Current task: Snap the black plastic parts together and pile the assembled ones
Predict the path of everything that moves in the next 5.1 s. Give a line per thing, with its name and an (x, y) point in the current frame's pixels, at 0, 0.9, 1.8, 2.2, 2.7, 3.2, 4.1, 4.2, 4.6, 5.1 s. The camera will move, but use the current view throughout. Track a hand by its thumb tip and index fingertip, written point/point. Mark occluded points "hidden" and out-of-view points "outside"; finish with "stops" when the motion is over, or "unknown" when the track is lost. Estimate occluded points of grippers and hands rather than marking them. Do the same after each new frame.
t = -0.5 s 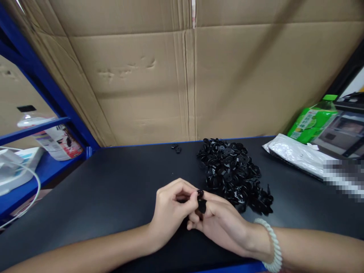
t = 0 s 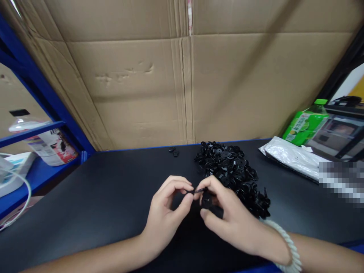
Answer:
black plastic clip: (176, 153) (179, 163) (192, 212) (195, 204) (196, 215) (195, 218) hidden hidden hidden hidden
black plastic clip: (172, 150) (172, 150) (172, 150) (172, 150) (172, 150) (172, 150) (172, 155) (173, 156) (173, 158) (199, 211)
left hand: (188, 192)/(191, 192) (180, 172)/(182, 164) (192, 199)/(201, 203) (201, 217)/(202, 200) (204, 232)/(210, 211) (203, 227)/(209, 218) (174, 155)/(175, 152) (175, 149)/(175, 145) (181, 159)/(180, 155) (198, 209)/(207, 201)
right hand: (204, 208)/(199, 194) (196, 242)/(182, 246) (194, 210)/(191, 218) (198, 212)/(195, 207) (200, 232)/(187, 208) (203, 233)/(190, 216) (231, 164)/(218, 160) (230, 165)/(218, 160) (203, 220)/(191, 203) (200, 198)/(192, 205)

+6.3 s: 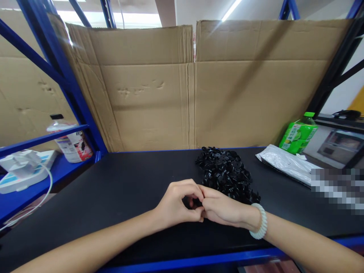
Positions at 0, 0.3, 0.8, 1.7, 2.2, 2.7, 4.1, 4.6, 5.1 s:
black plastic clip: hidden hidden (203, 188) (240, 152) hidden hidden hidden hidden hidden
black plastic clip: (197, 202) (199, 201) (192, 181) (235, 151) hidden hidden hidden hidden hidden
left hand: (199, 209)/(204, 206) (200, 205)/(204, 205) (191, 177)/(188, 176) (187, 195)/(196, 192) (190, 193)/(196, 195) (191, 195)/(197, 194) (186, 183)/(184, 202) (187, 194)/(182, 207) (192, 190)/(184, 207)
right hand: (203, 211)/(194, 200) (205, 212)/(192, 198) (203, 196)/(193, 179) (233, 153)/(232, 147) (242, 144)/(238, 144) (245, 140)/(243, 147) unknown

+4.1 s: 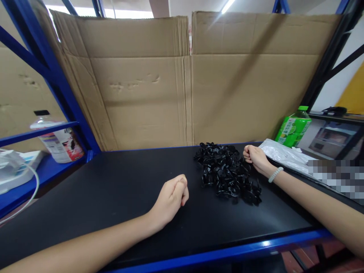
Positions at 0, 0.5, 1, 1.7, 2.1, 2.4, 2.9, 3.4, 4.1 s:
black plastic clip: hidden hidden hidden hidden hidden (223, 163) (195, 192) (195, 191) (188, 182)
left hand: (185, 178)/(183, 198) (187, 189)/(182, 203) (191, 185)/(184, 203) (193, 192)/(193, 185) (193, 190)/(193, 184) (194, 181)/(194, 179) (196, 188)/(194, 183) (194, 189)/(193, 187) (186, 177)/(189, 175)

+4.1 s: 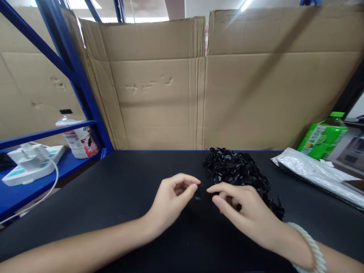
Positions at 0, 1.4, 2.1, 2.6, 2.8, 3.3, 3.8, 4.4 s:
black plastic clip: (198, 192) (189, 166) stops
black plastic clip: hidden (206, 203) (208, 215) (185, 172) (184, 166) stops
black plastic clip: hidden hidden hidden hidden hidden hidden (237, 162) (207, 205)
left hand: (196, 185)/(199, 184) (202, 196)/(202, 211) (205, 206)/(204, 222) (184, 165)/(184, 174) (186, 160)/(185, 160) (190, 171)/(189, 169) (198, 196)/(200, 195) (207, 205)/(207, 201)
right hand: (217, 195)/(213, 199) (211, 215)/(214, 215) (210, 207)/(219, 223) unknown

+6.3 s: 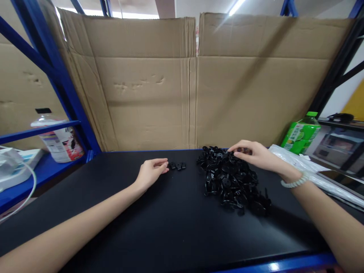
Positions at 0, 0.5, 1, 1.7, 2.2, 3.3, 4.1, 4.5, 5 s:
black plastic clip: hidden (230, 152) (196, 190) (196, 206) (200, 204) (201, 208) (173, 170) stops
black plastic clip: hidden hidden hidden hidden hidden hidden hidden (230, 158) (205, 200)
left hand: (171, 165)/(170, 162) (182, 179)/(183, 172) (197, 194)/(197, 191) (197, 206)/(193, 207) (201, 202)/(199, 206) (200, 198)/(201, 203) (173, 166)/(174, 164) (184, 178)/(186, 175) (206, 205)/(195, 196)
right hand: (235, 152)/(229, 152) (231, 152)/(230, 154) (202, 195)/(205, 195) (203, 197)/(198, 212) (202, 199)/(203, 217) (202, 197)/(206, 221) (237, 151)/(234, 154) (231, 155)/(231, 158) (208, 191)/(212, 193)

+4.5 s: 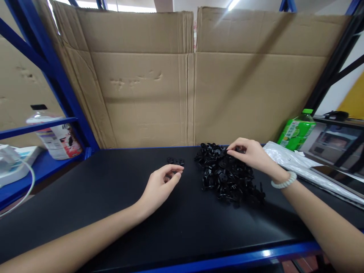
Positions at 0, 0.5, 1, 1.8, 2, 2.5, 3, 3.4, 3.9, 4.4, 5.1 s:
black plastic clip: (226, 153) (201, 192) (196, 188) (197, 195) (197, 196) (194, 192) (168, 162) stops
black plastic clip: hidden hidden hidden hidden hidden hidden hidden hidden (232, 153) (197, 191) (201, 200)
left hand: (181, 173)/(184, 171) (202, 198)/(191, 189) (197, 194)/(197, 184) (194, 191)/(201, 187) (195, 192)/(200, 188) (191, 184)/(194, 181) (167, 159)/(168, 156) (183, 174)/(185, 170) (185, 177)/(187, 173) (195, 189)/(193, 190) (199, 194)/(198, 197)
right hand: (227, 151)/(228, 154) (204, 185)/(208, 186) (201, 192)/(200, 198) (200, 192)/(204, 203) (200, 192)/(207, 204) (200, 187)/(199, 197) (232, 146)/(228, 149) (223, 163)/(218, 163) (232, 151)/(232, 153) (202, 188)/(200, 188) (202, 190)/(206, 192)

